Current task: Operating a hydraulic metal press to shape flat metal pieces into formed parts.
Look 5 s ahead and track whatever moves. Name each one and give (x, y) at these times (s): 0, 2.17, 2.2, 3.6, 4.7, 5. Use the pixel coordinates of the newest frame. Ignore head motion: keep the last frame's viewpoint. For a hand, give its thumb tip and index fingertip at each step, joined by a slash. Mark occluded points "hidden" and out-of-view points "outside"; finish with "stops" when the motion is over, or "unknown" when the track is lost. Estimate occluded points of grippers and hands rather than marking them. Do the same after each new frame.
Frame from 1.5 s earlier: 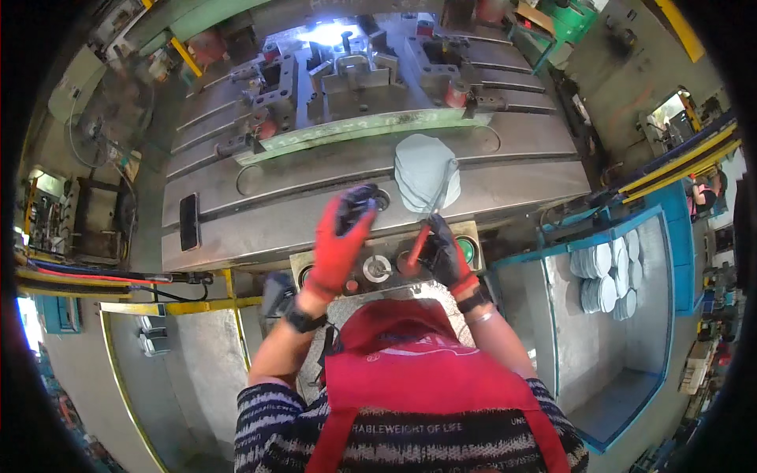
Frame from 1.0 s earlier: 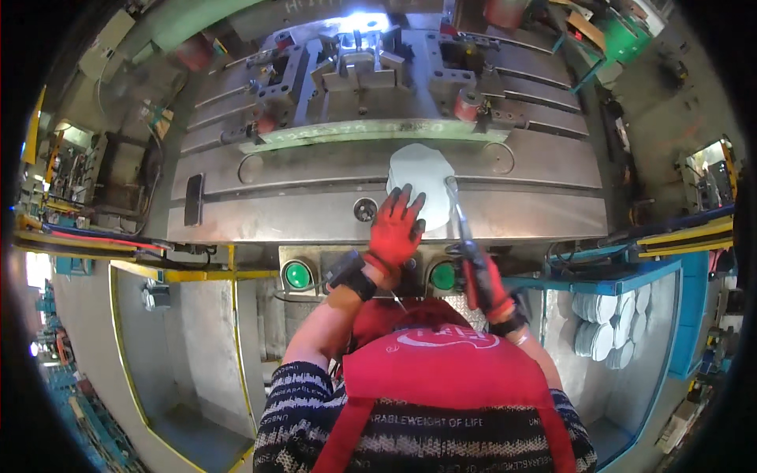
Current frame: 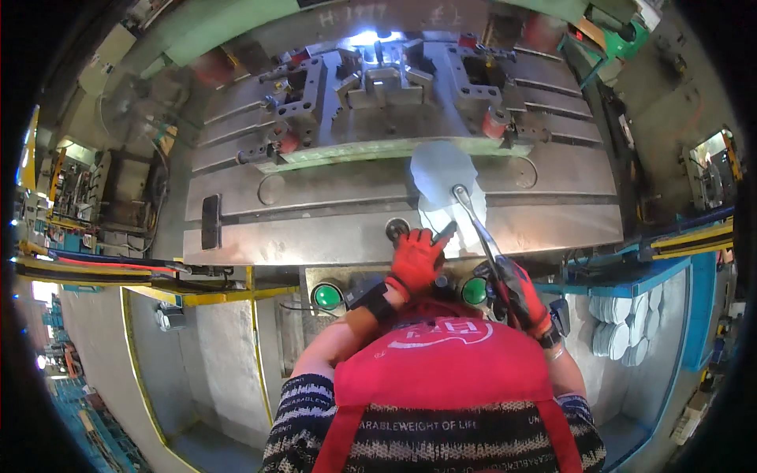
metal pick-up tool with handle: (487, 242) (490, 282) (492, 282) hidden (548, 272) (502, 263)
silver sheet-metal piece: (444, 173) (378, 72) (378, 72) (378, 72) (345, 203) (339, 204)
left hand: (438, 259)/(449, 231) (375, 267)/(370, 259) (378, 264)/(373, 256) (341, 144)/(333, 124) (341, 218)/(343, 198) (369, 233)/(376, 206)
right hand: (502, 264)/(485, 271) (464, 291)/(481, 293) (463, 290)/(480, 293) (479, 299)/(489, 295) (533, 295)/(533, 285) (507, 286)/(495, 273)

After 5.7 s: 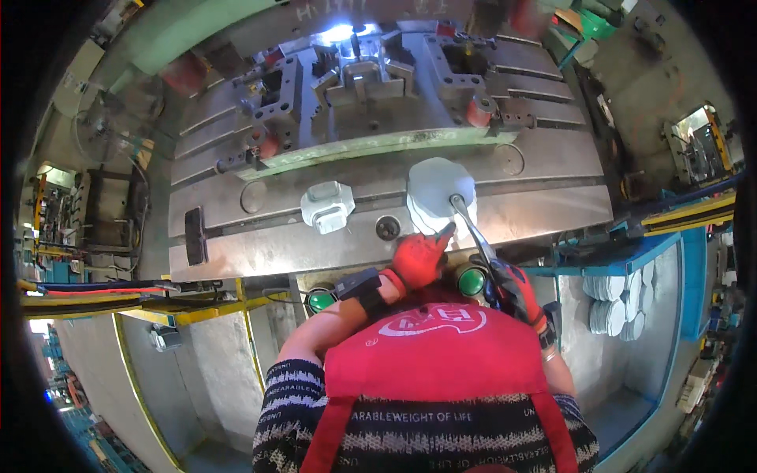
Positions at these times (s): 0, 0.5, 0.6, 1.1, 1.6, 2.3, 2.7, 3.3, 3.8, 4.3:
metal pick-up tool with handle: (481, 245) (476, 245) (477, 258) (474, 267) (473, 275) (491, 255) (461, 177) (419, 97) (414, 100) (544, 253)
silver sheet-metal piece: (441, 187) (437, 182) (441, 195) (444, 201) (444, 201) (458, 189) (403, 106) (360, 58) stops
left hand: (443, 264)/(450, 229) (418, 254)/(419, 226) (419, 256)/(419, 232) (415, 186)/(404, 199) (411, 189)/(402, 198) (410, 190)/(404, 198) (376, 212)/(376, 208) (376, 245)/(377, 238) (381, 247)/(380, 237) (279, 299)/(271, 297)
right hand: (499, 265)/(478, 263) (487, 272)/(475, 261) (488, 284)/(479, 273) (494, 297)/(485, 295) (485, 302)/(479, 294) (511, 279)/(497, 287) (486, 200)/(468, 214) (446, 112)/(429, 111) (433, 113)/(427, 123) (529, 274)/(538, 271)

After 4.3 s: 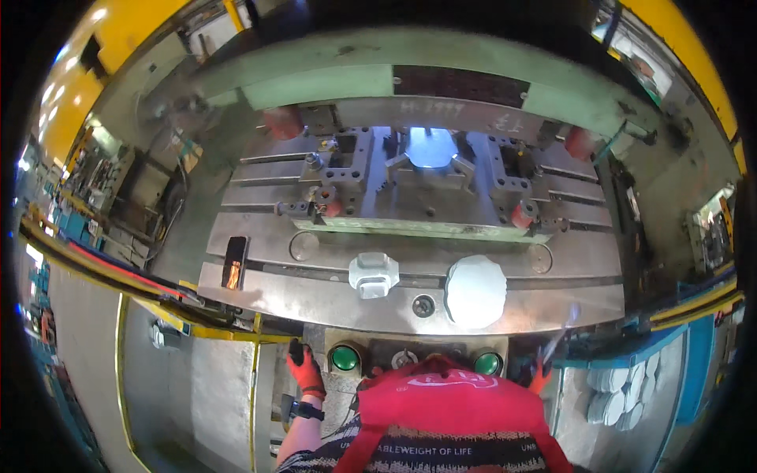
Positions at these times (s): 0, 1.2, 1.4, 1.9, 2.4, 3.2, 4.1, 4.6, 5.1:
metal pick-up tool with handle: (552, 345) hidden hidden hidden hidden hidden (500, 345) (466, 223) (460, 200)
silver sheet-metal piece: (431, 148) (431, 148) (431, 148) (431, 148) (424, 163) (378, 276) (371, 279) stops
silver sheet-metal piece: (477, 290) (477, 290) (477, 290) (477, 290) (477, 290) (477, 290) (474, 278) (428, 166) (425, 155)
left hand: (299, 349)/(291, 344) (358, 354)/(333, 353) (359, 357)/(331, 352) (374, 229)/(368, 207) (416, 157)/(413, 145) (369, 288)/(374, 269) (412, 330)/(413, 311) (406, 330)/(402, 312) (408, 332)/(406, 313)
right hand: (536, 364)/(544, 361) (430, 297)/(436, 286) (446, 305)/(452, 295) (478, 362)/(485, 355) (481, 380)/(487, 374) (515, 387)/(518, 385) (505, 371)/(499, 355) (478, 241)/(461, 241) (473, 215)/(461, 223)

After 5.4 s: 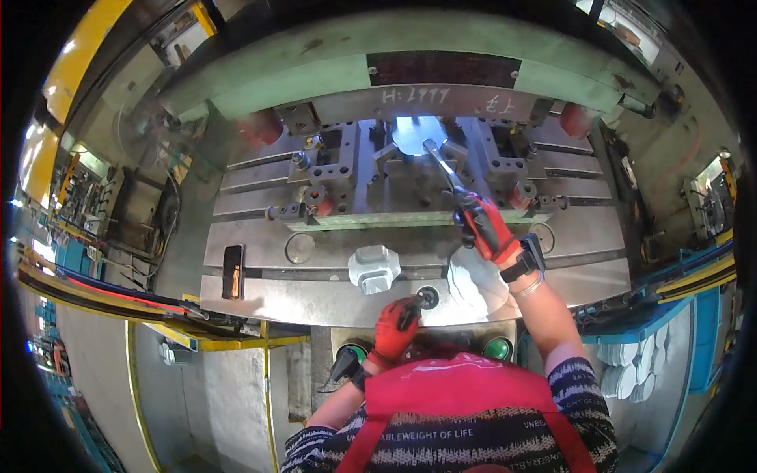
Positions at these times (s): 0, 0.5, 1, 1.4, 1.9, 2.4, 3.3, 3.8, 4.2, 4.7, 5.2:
metal pick-up tool with handle: (455, 181) hidden hidden hidden hidden hidden hidden hidden (551, 336) (522, 323) (495, 260)
silver sheet-metal piece: (419, 135) (412, 136) (412, 136) (412, 136) (412, 136) (412, 136) (389, 201) (375, 259) (373, 266) stops
silver sheet-metal piece: (477, 277) (477, 277) (477, 277) (477, 277) (477, 277) (477, 277) (477, 277) (477, 277) (477, 277) (480, 265) (450, 188)
left hand: (416, 320)/(412, 300) (316, 347)/(302, 341) (368, 345)/(342, 342) (366, 345)/(340, 342) (369, 348)/(346, 345) (362, 230)/(358, 213) (375, 212)/(379, 185) (370, 276)/(370, 256) (463, 338)/(479, 306) (487, 334)/(494, 295) (462, 329)/(464, 291)
right hand: (465, 196)/(454, 202) (527, 316)/(532, 303) (450, 284)/(450, 273) (445, 287)/(446, 277) (466, 300)/(468, 291) (497, 355)/(500, 348) (503, 364)/(508, 355) (518, 366)/(520, 360) (548, 357)/(543, 344) (531, 341)/(517, 337) (506, 302)/(493, 292)

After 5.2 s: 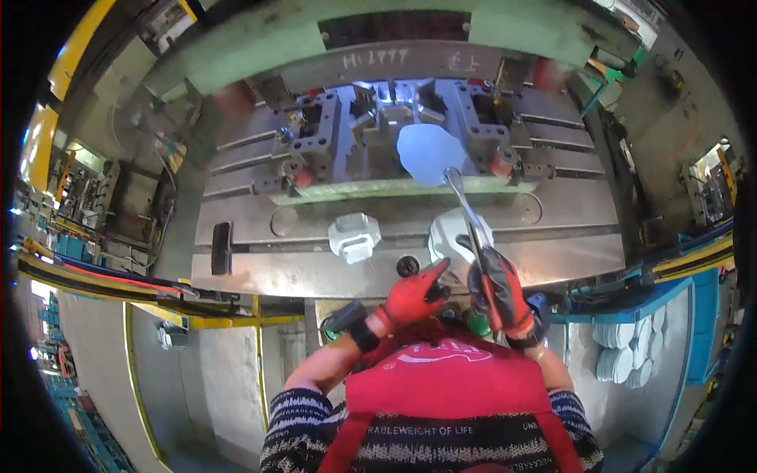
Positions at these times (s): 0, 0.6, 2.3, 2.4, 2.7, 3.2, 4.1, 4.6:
metal pick-up tool with handle: (474, 225) (421, 151) (458, 345) (457, 344) hidden hidden hidden hidden
silver sheet-metal piece: (431, 155) (400, 104) (399, 104) (399, 104) hidden hidden (401, 110) (354, 214)
left hand: (446, 300)/(447, 260) (409, 295)/(400, 265) (343, 336)/(332, 328) (343, 336)/(332, 329) (337, 330)/(327, 327) (329, 323)/(323, 322) (394, 109)/(393, 91) (347, 223)/(347, 200)
right hand: (486, 268)/(473, 258) (426, 168)/(413, 160) (491, 328)/(497, 329) (491, 328)/(496, 329) (487, 327)/(491, 326) (484, 323)/(493, 317) (487, 338)/(497, 328) (508, 334)/(513, 325)

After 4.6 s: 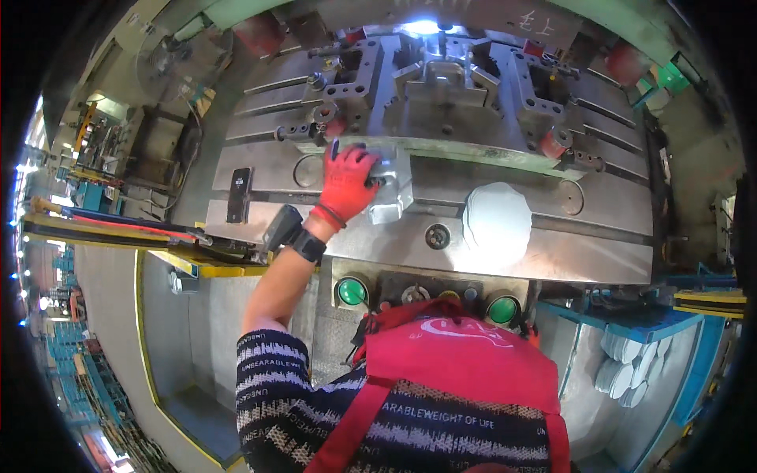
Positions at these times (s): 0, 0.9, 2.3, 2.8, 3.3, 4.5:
metal pick-up tool with handle: hidden (534, 295) (509, 289) (506, 293) (507, 292) (528, 280)
silver sheet-metal piece: (386, 173) (388, 192) stops
silver sheet-metal piece: (498, 221) (498, 221) (491, 223) (494, 221) (495, 220) (509, 204)
left hand: (377, 182)/(381, 157) (448, 266)/(466, 244) (464, 261)/(454, 250) (455, 254)/(453, 240) (472, 187)/(457, 167) (465, 179)/(454, 163)
right hand: (522, 324)/(528, 315) (535, 321)/(529, 305) (515, 328)/(510, 319) (509, 326)/(508, 309) (512, 322)/(509, 309) (535, 314)/(520, 307)

